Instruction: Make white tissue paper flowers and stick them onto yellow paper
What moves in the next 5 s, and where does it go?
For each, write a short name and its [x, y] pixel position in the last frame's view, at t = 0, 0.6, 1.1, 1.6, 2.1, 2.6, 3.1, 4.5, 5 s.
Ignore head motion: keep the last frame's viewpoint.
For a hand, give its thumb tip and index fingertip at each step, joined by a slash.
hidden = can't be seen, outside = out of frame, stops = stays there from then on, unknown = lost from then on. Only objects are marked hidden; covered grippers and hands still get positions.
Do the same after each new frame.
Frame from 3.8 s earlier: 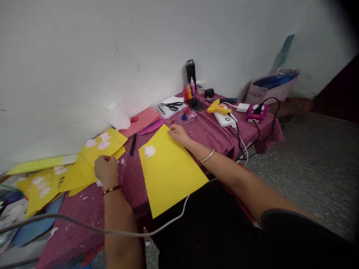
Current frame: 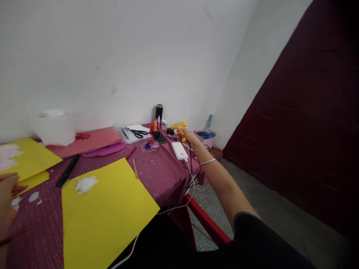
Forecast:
yellow hot glue gun: [181, 127] [139, 157] [134, 161] [131, 158] stops
right hand: [180, 131]/[177, 135] [135, 168]/[138, 170] [132, 171]/[135, 169] [126, 166]/[132, 170] [126, 167]/[132, 172] [124, 168]/[131, 170] stops

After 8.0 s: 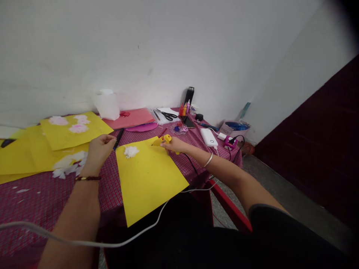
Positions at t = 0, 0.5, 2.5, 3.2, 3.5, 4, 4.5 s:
yellow hot glue gun: [165, 140] hidden [147, 127] [146, 130] [148, 130] [147, 131] [145, 129]
long translucent glue stick: hidden hidden hidden [195, 123] [186, 131] [189, 132] [190, 134]
left hand: [117, 140]/[116, 141] [167, 146]/[165, 144] [157, 142]/[155, 147] [156, 141]/[156, 147] [158, 142]/[158, 148] [159, 145]/[155, 149] [157, 145]/[155, 148]

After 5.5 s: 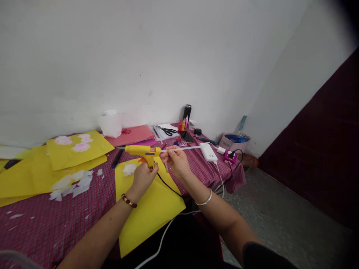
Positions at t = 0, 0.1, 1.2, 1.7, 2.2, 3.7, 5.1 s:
yellow hot glue gun: [146, 152] [146, 152] [146, 157] [145, 160] hidden [156, 156] [165, 159]
long translucent glue stick: [182, 149] [182, 149] [191, 148] [196, 145] [204, 150] [200, 154] [192, 151]
right hand: [168, 150]/[168, 150] [168, 150]/[168, 151] [173, 151]/[172, 152] [173, 152]/[173, 155] [172, 154]/[172, 156] [165, 162]/[167, 152] [161, 164]/[163, 164]

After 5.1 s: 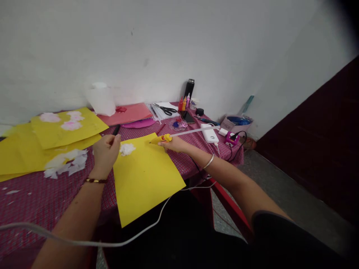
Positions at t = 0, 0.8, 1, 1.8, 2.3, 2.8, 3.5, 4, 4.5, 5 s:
yellow hot glue gun: [163, 139] [164, 138] [164, 138] [194, 112] [212, 123] [214, 126] stops
long translucent glue stick: [194, 131] [192, 127] [192, 128] [198, 134] [196, 135] [201, 132] stops
thin wooden craft tool: [166, 144] [166, 144] [166, 144] [166, 144] [166, 144] [166, 144] [167, 148] [151, 126] [156, 125] [171, 113]
right hand: [158, 144]/[161, 145] [159, 141]/[164, 143] [159, 142]/[164, 143] [195, 121]/[196, 116] [212, 128]/[214, 126] [195, 125]/[192, 124] [172, 146]/[170, 147] [152, 128]/[152, 131] [155, 131]/[153, 133] [170, 114]/[167, 118]

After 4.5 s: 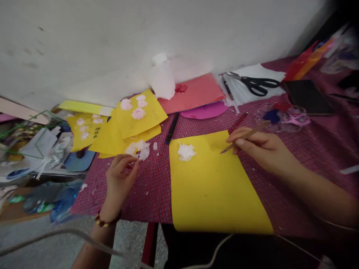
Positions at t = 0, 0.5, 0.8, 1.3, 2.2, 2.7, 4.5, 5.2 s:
thin wooden craft tool: [245, 137] [277, 120] [267, 129] [258, 133] [266, 140] [260, 148] [238, 132] [230, 127]
small white tissue paper piece: hidden [212, 131] [212, 138] [225, 143] [218, 141] [218, 140] hidden [219, 139]
left hand: [138, 161]/[139, 161] [207, 132]/[206, 130] [210, 141]/[209, 138] [225, 144]/[217, 140] [223, 143]/[217, 133] [222, 141]/[216, 139] [219, 151]/[222, 135] [219, 175]/[221, 174]
right hand: [235, 141]/[229, 144] [291, 109]/[271, 116] [275, 121]/[258, 128] [258, 134]/[248, 133] [264, 141]/[243, 136] [250, 145]/[237, 145] [241, 123]/[237, 129] [226, 127]/[223, 131]

